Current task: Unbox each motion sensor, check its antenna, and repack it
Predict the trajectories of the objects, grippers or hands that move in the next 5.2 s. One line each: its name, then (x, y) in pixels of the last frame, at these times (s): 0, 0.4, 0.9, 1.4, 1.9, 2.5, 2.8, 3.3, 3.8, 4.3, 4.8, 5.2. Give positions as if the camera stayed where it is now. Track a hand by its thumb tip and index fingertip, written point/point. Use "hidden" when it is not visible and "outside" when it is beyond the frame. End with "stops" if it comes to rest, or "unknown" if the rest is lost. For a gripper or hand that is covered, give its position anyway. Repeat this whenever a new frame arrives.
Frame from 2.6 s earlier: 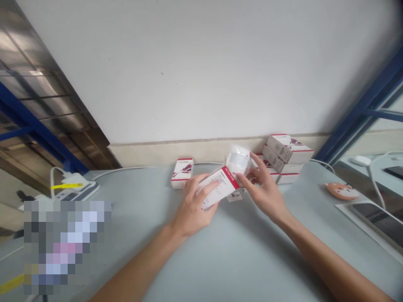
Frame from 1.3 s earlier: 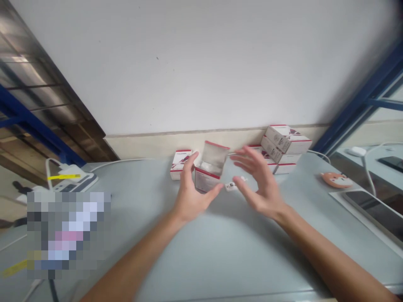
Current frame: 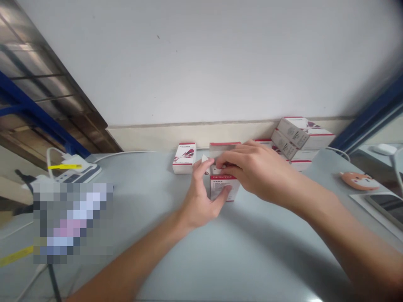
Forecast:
red and white detector box: (224, 185) (223, 184) (228, 179) (227, 178) (227, 179) (226, 182) (227, 183) (228, 184) (224, 181) (224, 176) (221, 163) (202, 162)
white mounting bracket: (217, 169) (221, 167) (224, 165) hidden hidden hidden hidden hidden hidden hidden hidden hidden
small white swivel peg: hidden hidden (253, 174) (251, 177) (258, 148) (231, 159) hidden hidden hidden hidden hidden hidden
left hand: (226, 187)/(211, 160) (226, 186)/(212, 160) (224, 183)/(217, 163) (223, 183)/(227, 161) (221, 183)/(231, 170) (221, 184)/(229, 172) (221, 184)/(228, 168) (219, 182)/(223, 168) (219, 179)/(211, 160) (213, 174)/(208, 163) (189, 161)/(191, 157) (179, 162)/(183, 159)
right hand: (234, 164)/(219, 170) (223, 163)/(220, 173) (266, 152)/(259, 151) (253, 181)/(255, 181) (263, 150)/(258, 150) (234, 163)/(235, 160) (232, 163)/(232, 150) (239, 157)/(245, 154) (236, 163)/(232, 165) (225, 177)/(225, 152) (224, 178)/(223, 154) (204, 177)/(195, 161)

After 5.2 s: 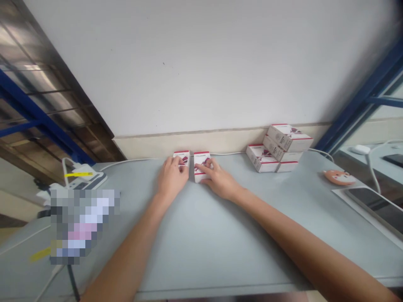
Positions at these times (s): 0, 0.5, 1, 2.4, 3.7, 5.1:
red and white detector box: (202, 166) (204, 163) (210, 159) stops
red and white detector box: (181, 164) (187, 163) (191, 162) stops
red and white detector box: (289, 138) (289, 138) (289, 138) (252, 136) (234, 184) (229, 198)
left hand: (181, 167)/(185, 165) (195, 171)/(197, 166) (198, 173)/(202, 165) (214, 173)/(210, 163) (235, 203)/(221, 166) (233, 201)/(233, 182)
right hand: (204, 181)/(196, 167) (219, 176)/(205, 163) (231, 179)/(218, 174) (259, 149)/(263, 147) (255, 149)/(246, 160) unknown

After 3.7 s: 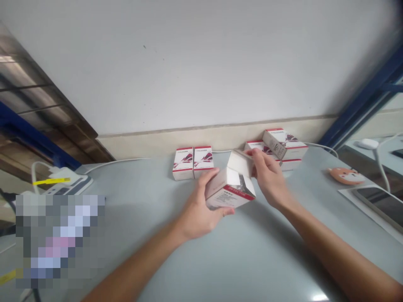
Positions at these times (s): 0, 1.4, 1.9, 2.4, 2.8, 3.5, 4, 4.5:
red and white detector box: (229, 189) (223, 207) (218, 207) (220, 203) (222, 203) (227, 199) (225, 185) (218, 187)
left hand: (231, 209)/(214, 169) (227, 210)/(227, 189) (225, 207)/(218, 181) (227, 204)/(210, 181) (228, 205)/(205, 187) (232, 214)/(219, 184) (220, 197)/(211, 161) (215, 192)/(212, 157)

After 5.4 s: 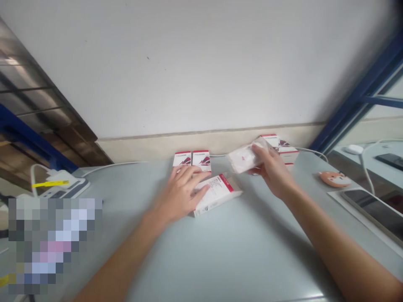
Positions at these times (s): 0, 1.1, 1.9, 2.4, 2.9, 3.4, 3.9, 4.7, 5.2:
red and white detector box: (215, 195) (208, 188) stops
white motion sensor with antenna: (244, 158) (216, 173) (203, 173) (206, 178) (219, 189) (230, 206) (237, 220) (233, 217) (232, 216)
clear plastic bag: (248, 156) (242, 161) (259, 150) (250, 155) (241, 160) (233, 165) stops
left hand: (205, 186)/(212, 176) (201, 166)/(215, 167) (198, 172)/(204, 164) (198, 170)/(211, 165) (210, 181)/(224, 173) (219, 195)/(237, 184) (226, 207)/(248, 200) (224, 205)/(241, 197) (223, 205)/(240, 199)
right hand: (252, 147)/(249, 153) (239, 161)/(247, 163) (256, 149)/(262, 148) (234, 176)/(226, 165) (231, 164)/(225, 176) (267, 137)/(266, 144) (304, 134)/(310, 135) (291, 135)/(294, 138) (288, 132)/(290, 137)

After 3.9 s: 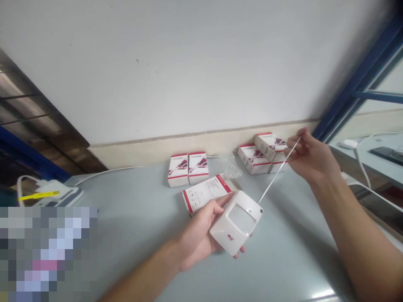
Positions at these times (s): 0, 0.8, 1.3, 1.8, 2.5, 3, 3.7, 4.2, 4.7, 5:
white motion sensor with antenna: (237, 222) (232, 219) (231, 219) (231, 217) (229, 216) (228, 212) (209, 193) (202, 183) stops
clear plastic bag: (229, 166) (229, 166) (229, 166) (229, 166) (229, 166) (229, 166) (229, 166) (229, 166) (231, 166) (248, 158)
left hand: (225, 210)/(246, 201) (222, 208)/(240, 199) (222, 208)/(239, 201) (221, 207)/(237, 197) (218, 205)/(236, 197) (217, 204)/(236, 192) (200, 188)/(215, 181) (193, 177)/(205, 166) (192, 178)/(203, 167) (194, 180)/(208, 171)
right hand: (299, 131)/(305, 132) (286, 132)/(290, 136) (283, 130)/(285, 135) (286, 131)/(289, 135) (289, 129)/(293, 131) (283, 134)/(291, 133) (227, 168)/(226, 175) (235, 165)/(232, 160) (237, 167)/(234, 158) (270, 142)/(258, 140)

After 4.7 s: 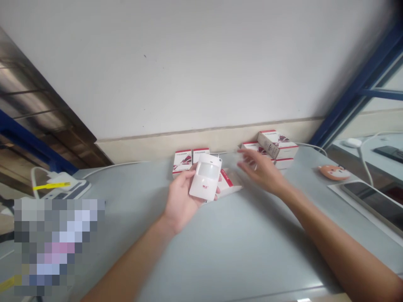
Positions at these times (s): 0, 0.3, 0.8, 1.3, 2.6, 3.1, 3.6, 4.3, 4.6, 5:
white motion sensor with antenna: (206, 177) (208, 178) (220, 192) (221, 192) (217, 188) (210, 181) (211, 179) (212, 176) (217, 167) (215, 165)
clear plastic bag: (234, 162) (252, 154) (250, 159) (246, 162) (225, 160) (218, 152) (217, 149) (224, 149) (227, 153) (219, 154)
left hand: (197, 172)/(207, 162) (199, 173)/(213, 165) (212, 182)/(226, 176) (214, 182)/(224, 171) (210, 179)/(212, 171) (201, 170)/(204, 163) (204, 170)/(206, 167) (207, 171)/(204, 163) (210, 172)/(212, 161) (208, 176)/(205, 156)
right hand: (240, 163)/(238, 154) (274, 139)/(262, 136) (268, 143)/(257, 143) (261, 142)/(246, 145) (232, 173)/(230, 169) (225, 184)/(216, 177) (228, 178)/(221, 169) (223, 172)/(221, 177) (225, 174)/(228, 173) (223, 176)/(223, 175)

